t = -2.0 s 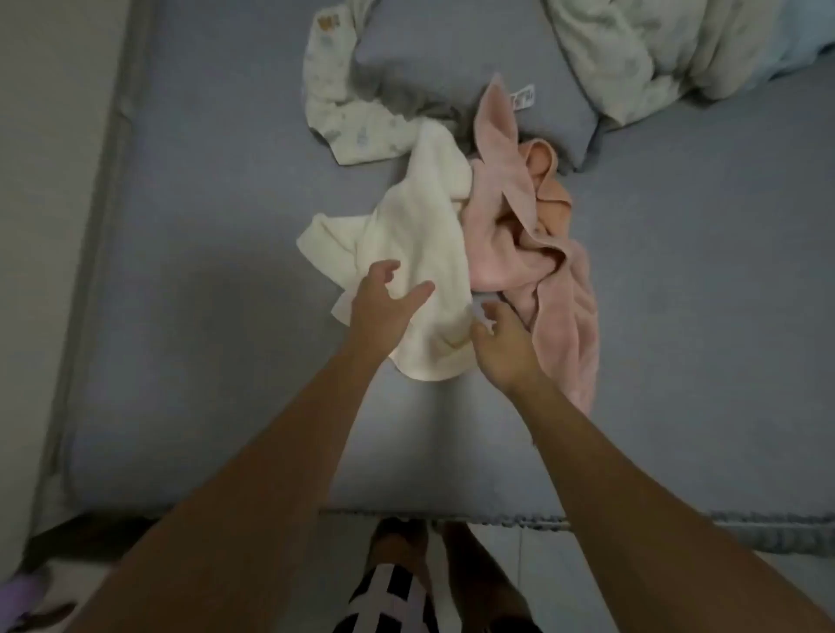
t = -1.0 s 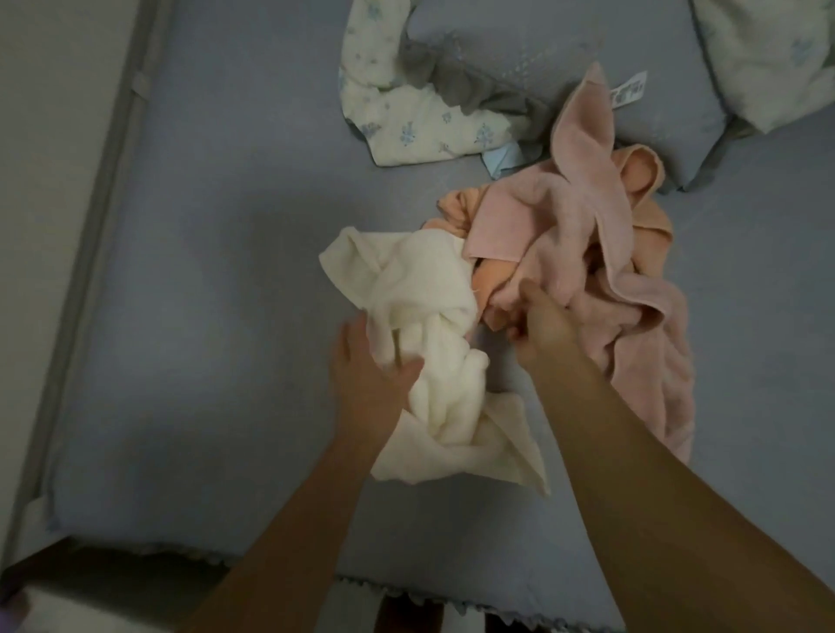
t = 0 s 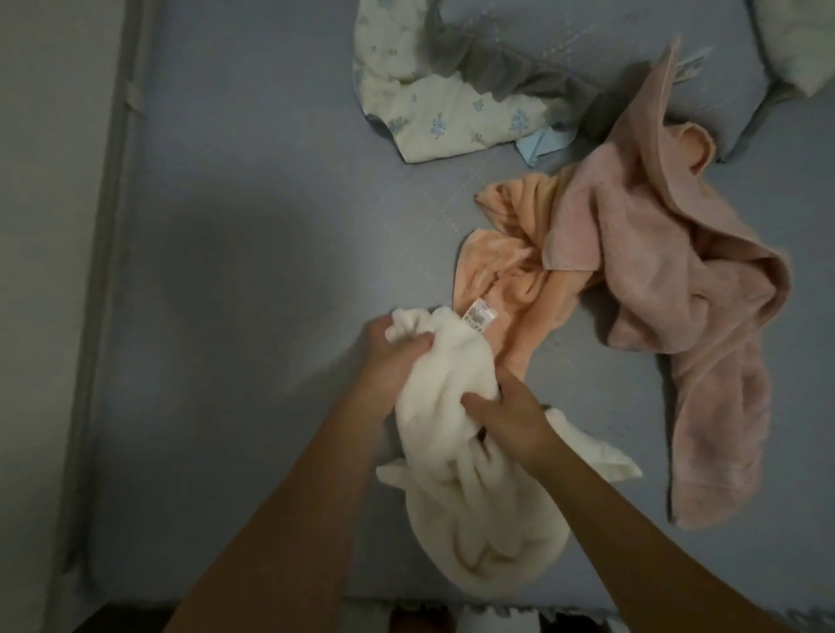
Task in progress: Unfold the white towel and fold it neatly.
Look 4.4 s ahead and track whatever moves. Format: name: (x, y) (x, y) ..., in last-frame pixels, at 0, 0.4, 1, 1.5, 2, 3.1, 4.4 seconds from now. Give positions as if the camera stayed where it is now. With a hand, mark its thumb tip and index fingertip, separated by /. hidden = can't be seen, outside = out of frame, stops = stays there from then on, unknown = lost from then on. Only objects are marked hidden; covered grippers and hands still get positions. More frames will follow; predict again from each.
white towel: (470, 450) (439, 444) (422, 419) (410, 371) (407, 357) (396, 302) (429, 330)
left hand: (429, 340)/(430, 344) (348, 321)/(362, 347) (326, 350)/(324, 338) (276, 321)/(295, 333) (284, 288)/(296, 286) (440, 445)/(430, 437) (496, 492)/(501, 484)
right hand: (465, 395)/(470, 369) (466, 307)/(474, 307) (458, 328)/(455, 336) (475, 272)/(474, 290) (460, 236)/(447, 227) (475, 351)/(468, 334) (539, 484)/(536, 474)

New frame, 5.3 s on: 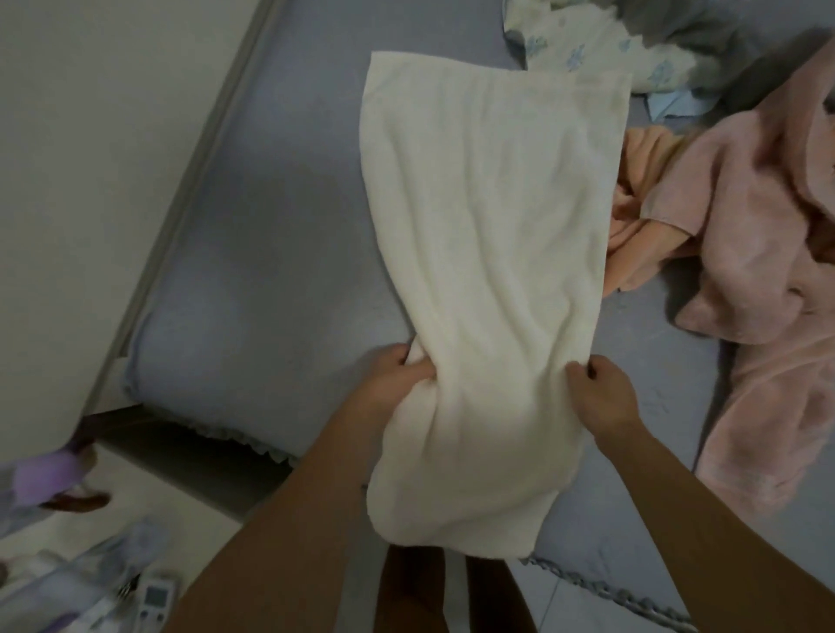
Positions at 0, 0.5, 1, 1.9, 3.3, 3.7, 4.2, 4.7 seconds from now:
white towel: (489, 287) (457, 301) (448, 275) (449, 289) (450, 339) (452, 343) (452, 358) (463, 272)
left hand: (443, 367)/(437, 360) (312, 368)/(311, 359) (368, 122)/(367, 144) (349, 278)/(350, 281) (306, 490)/(310, 488) (323, 512)/(324, 504) (317, 550)/(317, 535) (325, 362)/(336, 321)
right hand: (576, 365)/(572, 381) (568, 356)/(568, 362) (590, 251)/(601, 264) (538, 360)/(560, 334) (539, 545)/(534, 535) (537, 547)/(523, 548) (570, 553)/(568, 552) (589, 331)/(587, 342)

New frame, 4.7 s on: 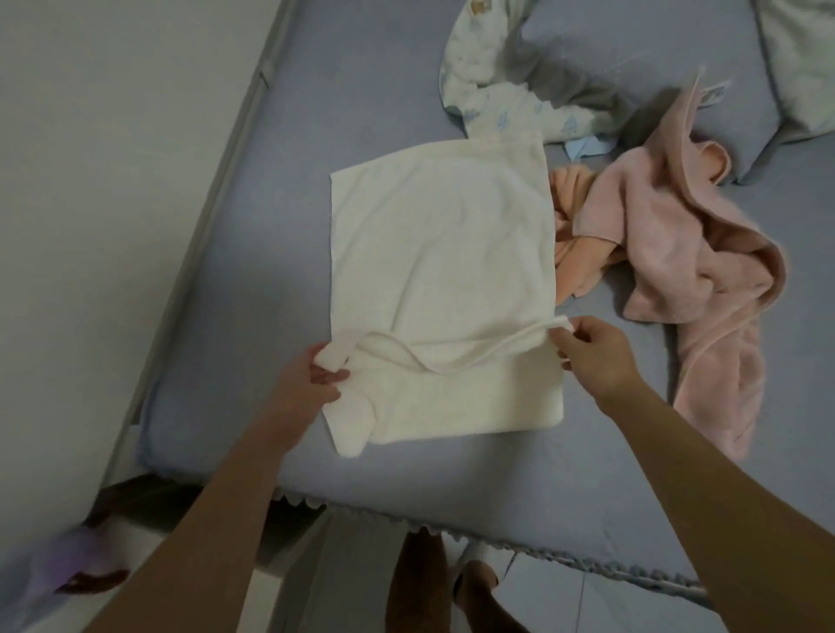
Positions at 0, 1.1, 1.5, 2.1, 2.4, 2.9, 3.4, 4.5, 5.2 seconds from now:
white towel: (444, 298) (442, 250) (434, 232) (437, 235) (437, 230) (437, 240) (430, 321) (427, 364) (420, 357)
left hand: (334, 394)/(338, 356) (342, 175)/(349, 187) (333, 141)/(331, 154) (335, 136)/(338, 157) (333, 205)/(326, 218) (346, 337)/(332, 322) (295, 438)/(297, 441) (324, 284)/(315, 280) (324, 271)/(318, 272)
right hand: (554, 331)/(555, 340) (529, 143)/(545, 149) (529, 121)/(528, 130) (540, 131)/(545, 132) (521, 187)/(541, 156) (532, 326)/(545, 322) (554, 428)/(561, 441) (519, 275)/(533, 267) (509, 249)/(514, 244)

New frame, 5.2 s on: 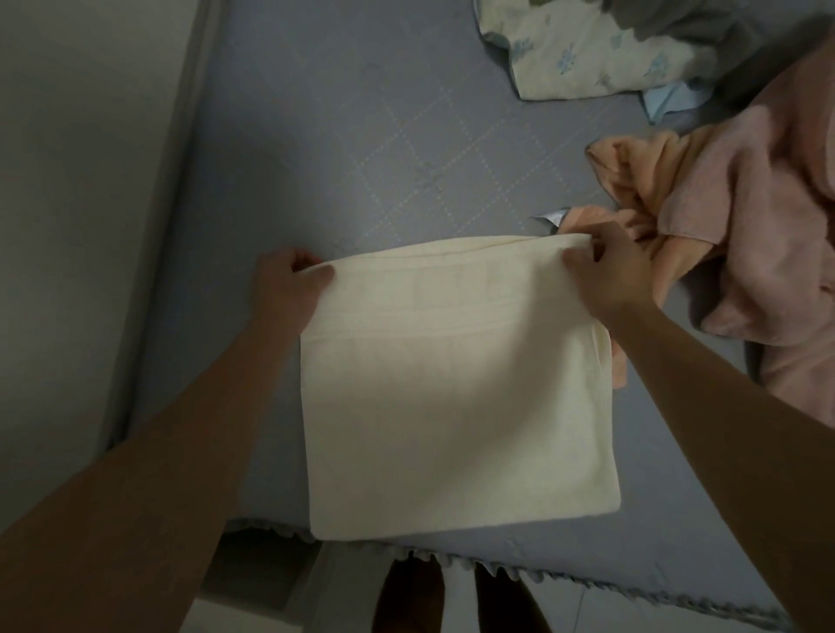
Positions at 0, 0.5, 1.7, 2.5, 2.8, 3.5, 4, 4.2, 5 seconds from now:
white towel: (457, 385) (438, 359) (442, 352) (444, 387) (430, 349) (424, 335) (433, 345) (434, 346) (448, 372)
left hand: (330, 272)/(323, 275) (289, 223)/(285, 228) (331, 472)/(323, 452) (256, 432)/(274, 425) (296, 358)/(289, 363) (280, 349)/(272, 359) (447, 575)/(440, 570) (403, 487)/(402, 493) (408, 476)/(396, 473)
right hand: (573, 248)/(576, 238) (560, 230)/(564, 235) (574, 431)/(582, 441) (598, 316)/(601, 323) (536, 286)/(555, 279) (552, 349)/(588, 342) (520, 234)/(541, 225) (487, 339)/(489, 352) (509, 423)/(512, 419)

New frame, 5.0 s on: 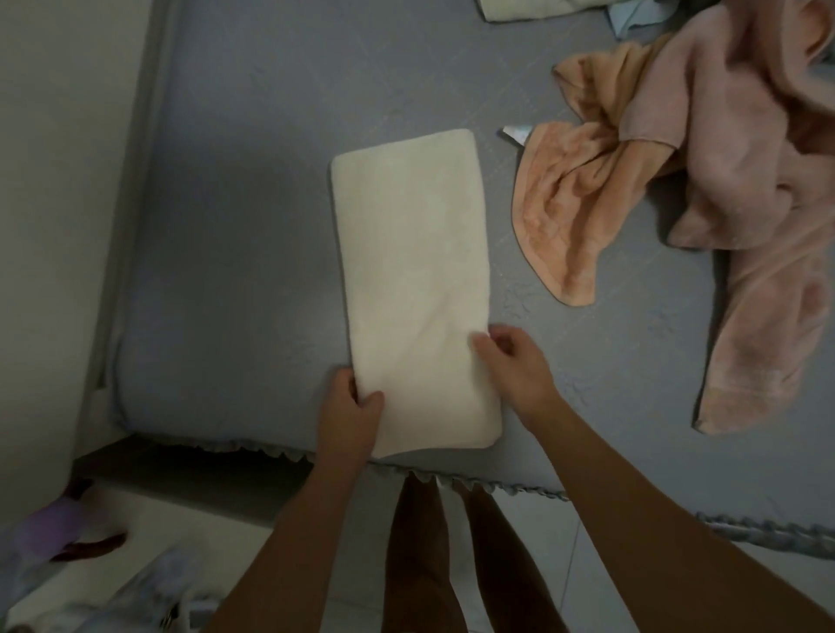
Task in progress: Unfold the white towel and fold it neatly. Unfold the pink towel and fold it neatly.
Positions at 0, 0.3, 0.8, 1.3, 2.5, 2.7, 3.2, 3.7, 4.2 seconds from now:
white towel: (417, 290) (425, 287) (430, 287) (430, 293) (433, 268) (434, 252) (423, 260) (357, 226) (290, 174)
left hand: (382, 390)/(370, 387) (395, 371)/(381, 376) (433, 372)/(423, 323) (459, 479)/(446, 399) (388, 270)/(382, 233) (368, 228)/(363, 214) (375, 227)/(328, 218) (296, 201)/(301, 215) (247, 195)/(212, 151)
right hand: (475, 333)/(482, 334) (481, 314)/(504, 309) (527, 309)/(513, 316) (493, 395)/(491, 393) (464, 224)/(462, 195) (465, 183)/(472, 167) (455, 214)/(478, 205) (395, 230)/(407, 214) (366, 197)/(379, 190)

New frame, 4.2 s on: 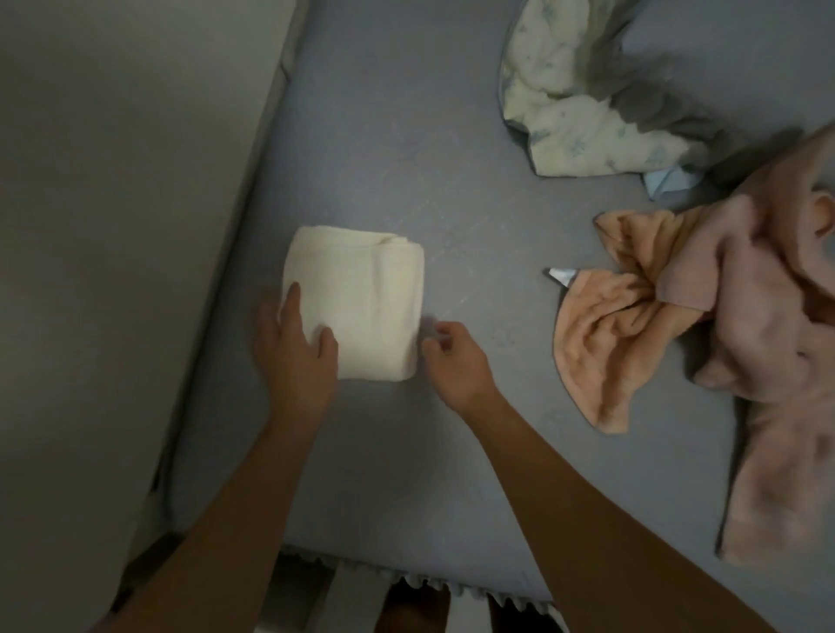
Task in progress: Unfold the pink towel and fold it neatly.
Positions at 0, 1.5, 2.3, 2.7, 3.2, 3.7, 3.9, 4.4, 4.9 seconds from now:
pink towel: (766, 333) (655, 383) (545, 384) (490, 487) (514, 497) (517, 497) (528, 499) (515, 475) (528, 479)
left hand: (322, 333)/(294, 294) (661, 468)/(628, 448) (342, 493)/(381, 463) (399, 560)/(395, 563) (442, 486)/(455, 479) (484, 406)/(491, 391) (514, 422)/(520, 409) (427, 407)/(420, 400) (512, 450)/(522, 458)
right hand: (428, 338)/(435, 324) (736, 423)/(708, 426) outside (616, 568)/(605, 559) (566, 456)/(572, 435) (618, 454)/(606, 439) (587, 437)/(590, 427) (559, 395)/(567, 377) (620, 415)/(622, 417)

